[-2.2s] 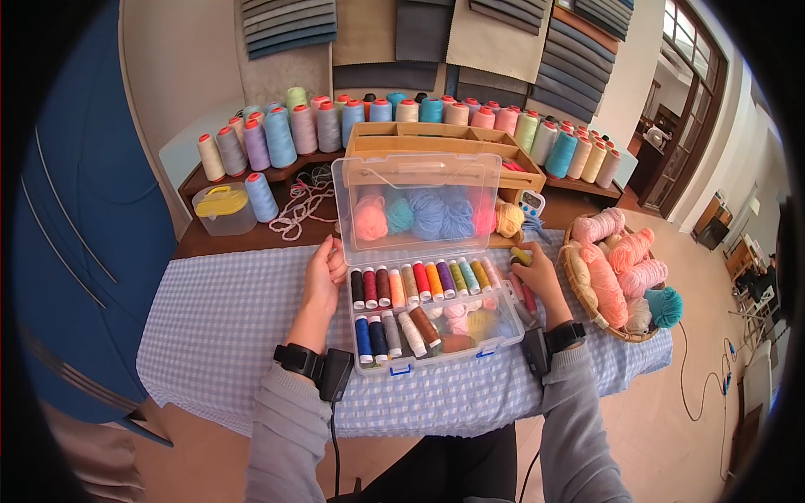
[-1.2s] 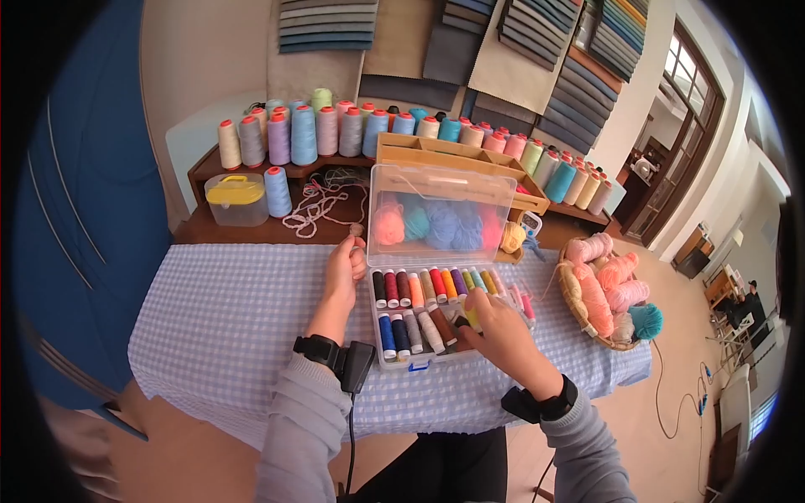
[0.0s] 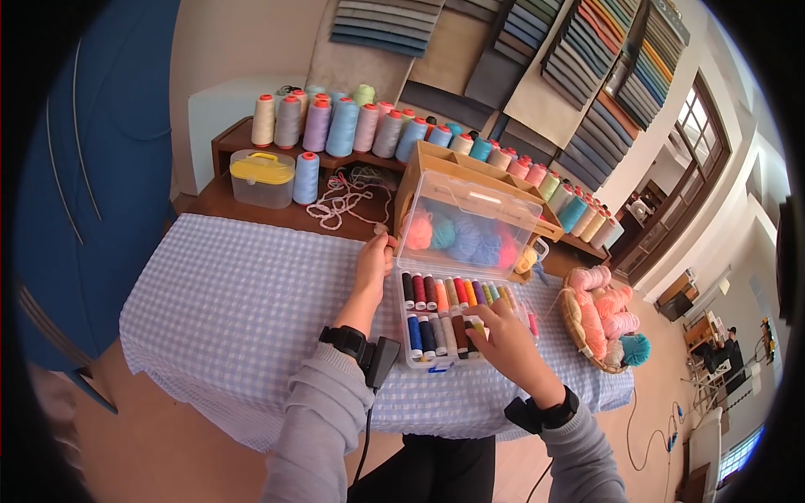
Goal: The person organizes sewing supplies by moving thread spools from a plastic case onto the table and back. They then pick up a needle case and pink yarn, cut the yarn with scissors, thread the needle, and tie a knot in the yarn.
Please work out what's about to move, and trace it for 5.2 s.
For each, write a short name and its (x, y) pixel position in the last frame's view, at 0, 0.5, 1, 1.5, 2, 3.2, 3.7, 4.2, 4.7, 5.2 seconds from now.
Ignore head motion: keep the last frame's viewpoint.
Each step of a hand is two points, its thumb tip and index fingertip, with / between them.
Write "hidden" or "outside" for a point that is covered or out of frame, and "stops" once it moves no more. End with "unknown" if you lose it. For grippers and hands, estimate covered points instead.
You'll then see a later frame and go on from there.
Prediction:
tan and pink thread spools: (531, 321) (531, 321) (531, 321) (531, 321) (531, 321) (531, 321) (531, 321) (528, 308) (536, 304) (530, 291)
right hand: (472, 333)/(471, 314) (466, 356)/(463, 321) (460, 356)/(459, 324) (462, 352)/(458, 322) (459, 353)/(462, 318) (462, 355)/(467, 311) (532, 326)/(535, 313) (520, 310)/(523, 302) (534, 304)/(540, 295) (534, 299)/(542, 303)

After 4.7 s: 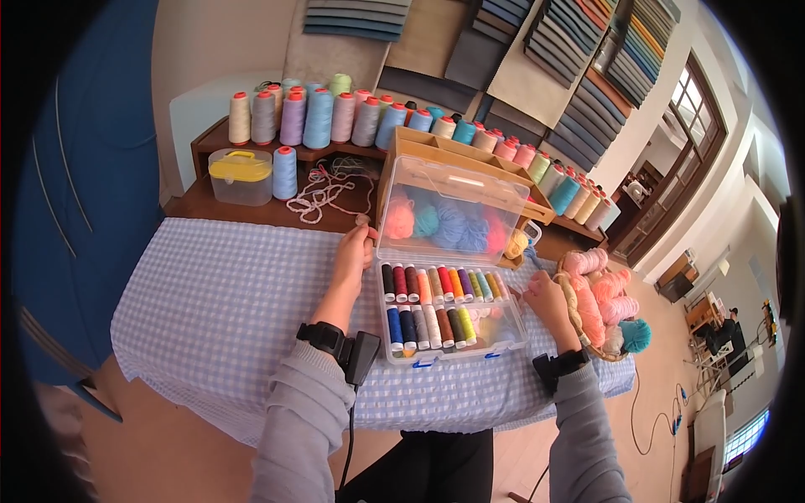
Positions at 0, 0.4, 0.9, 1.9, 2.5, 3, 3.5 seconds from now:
tan and pink thread spools: (528, 290) (522, 277) (485, 318) stops
right hand: (526, 291)/(533, 281) (526, 286)/(535, 289) (486, 325)/(501, 329) (494, 309)/(501, 292) (516, 318)/(516, 303) (519, 320)/(522, 313) (513, 327)/(521, 315)

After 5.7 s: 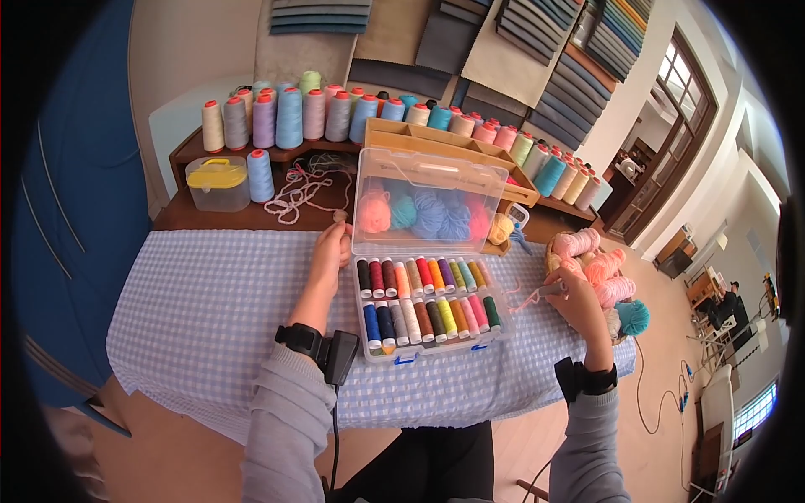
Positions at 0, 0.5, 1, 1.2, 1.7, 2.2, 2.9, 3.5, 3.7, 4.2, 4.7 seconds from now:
gray thread spool: (552, 289) (558, 268) (541, 278) (501, 300) (497, 311) (507, 311) stops
clear plastic tray of thread spools: (429, 302) (429, 302) (429, 302) (429, 302) (429, 302) (429, 302) (429, 302) (432, 303) (432, 302) (436, 300) (442, 289)
short strand of pink yarn: (528, 299) (539, 301) (520, 316) stops
right hand: (548, 296)/(553, 284) (553, 274)/(558, 270) (532, 285)/(537, 276) (508, 305)/(513, 295) (504, 313)/(512, 308) (508, 262)/(504, 274) (502, 287)/(496, 289) (497, 282)/(497, 294) (498, 281)/(496, 293) (499, 276)/(498, 293) (500, 287)/(497, 292)

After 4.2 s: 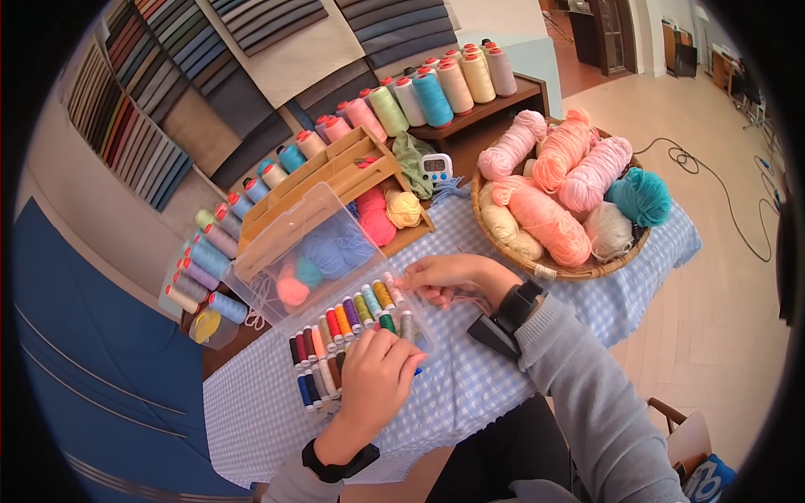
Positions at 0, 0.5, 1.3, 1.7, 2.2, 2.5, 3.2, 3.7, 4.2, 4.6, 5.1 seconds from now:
clear plastic tray of thread spools: (357, 340) (349, 331) (337, 334) stops
short strand of pink yarn: (468, 299) (468, 299) (468, 299) (468, 299) (468, 299) (468, 299) (468, 299) (468, 299) (438, 284) (445, 309) (438, 308)
left hand: (423, 359)/(413, 358) (394, 344)/(385, 343) (380, 331)/(368, 336) (376, 329)/(365, 332) (374, 335)/(363, 338) (375, 335)/(365, 336) (377, 336)/(366, 337) (378, 338)/(368, 338) (378, 337)/(368, 338) (380, 337)/(369, 338) (372, 331)/(365, 332)
right hand: (395, 283)/(418, 294) (409, 291)/(417, 293) (412, 315)/(412, 308) (414, 334)/(429, 325) (418, 330)/(426, 327) (430, 325)/(434, 325) (425, 326)/(421, 321) (427, 330)/(423, 324) (434, 328)/(430, 326) (443, 304)/(431, 299) (409, 341)/(404, 340)

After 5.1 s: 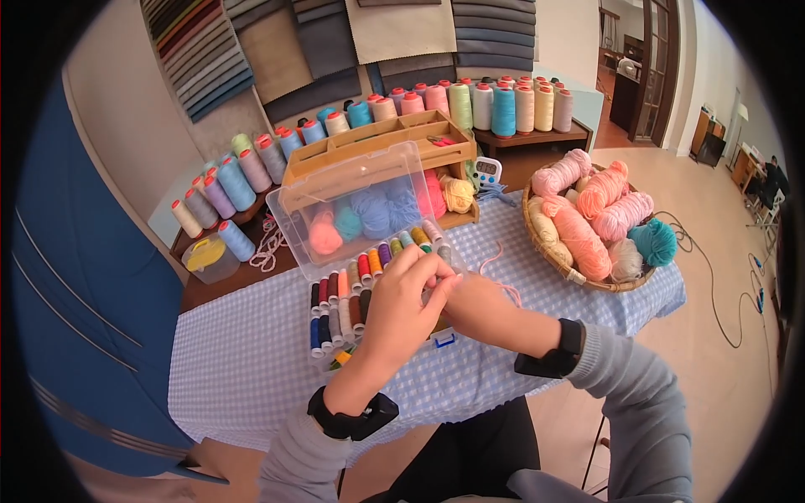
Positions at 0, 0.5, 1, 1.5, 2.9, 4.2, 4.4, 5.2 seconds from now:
clear plastic tray of thread spools: (379, 285) (377, 286) (376, 286) (376, 287) (379, 306) (373, 308) stops
round yellow needle case: hidden hidden (437, 328) (440, 332) (475, 266) (384, 301) (384, 309) (378, 319)
right hand: (452, 309)/(448, 307) (438, 301)/(433, 292) (454, 317)/(450, 315) (477, 341)/(470, 336) (496, 264)/(495, 260) (437, 292)/(431, 284) (433, 297)/(429, 290) (430, 323)/(423, 312)

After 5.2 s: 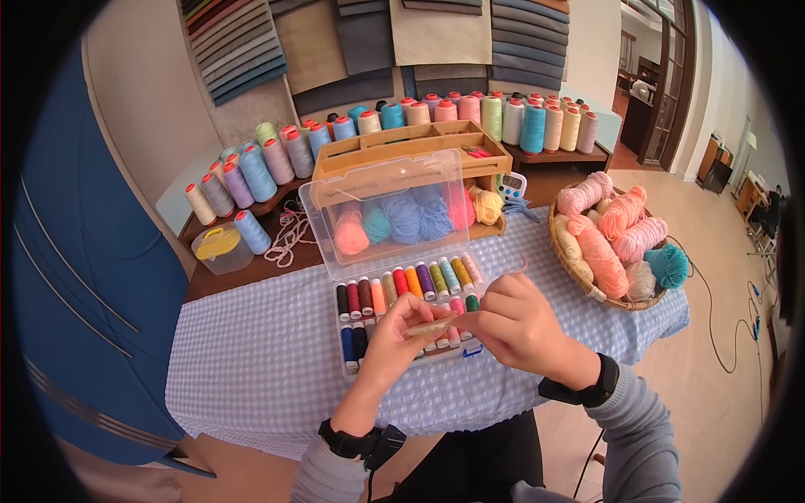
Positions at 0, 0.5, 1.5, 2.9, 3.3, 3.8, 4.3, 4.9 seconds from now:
clear plastic tray of thread spools: (409, 314) (409, 314) (409, 314) (423, 314) (424, 312) (426, 304) (426, 296) hidden
round yellow needle case: (431, 326) (429, 312) (436, 311) (559, 315) stops
left hand: (445, 326)/(431, 319) (444, 324)/(430, 305) (445, 327)/(436, 297) (480, 342)/(476, 338) (479, 342)/(477, 338) (479, 325)/(473, 320) (480, 315)/(475, 308) unknown
right hand: (475, 332)/(471, 320) (478, 309)/(462, 283) (467, 318)/(466, 305) (523, 336)/(519, 325) (517, 336)/(516, 332) (525, 317)/(530, 288) (487, 319)/(485, 310) (451, 289)/(448, 256)

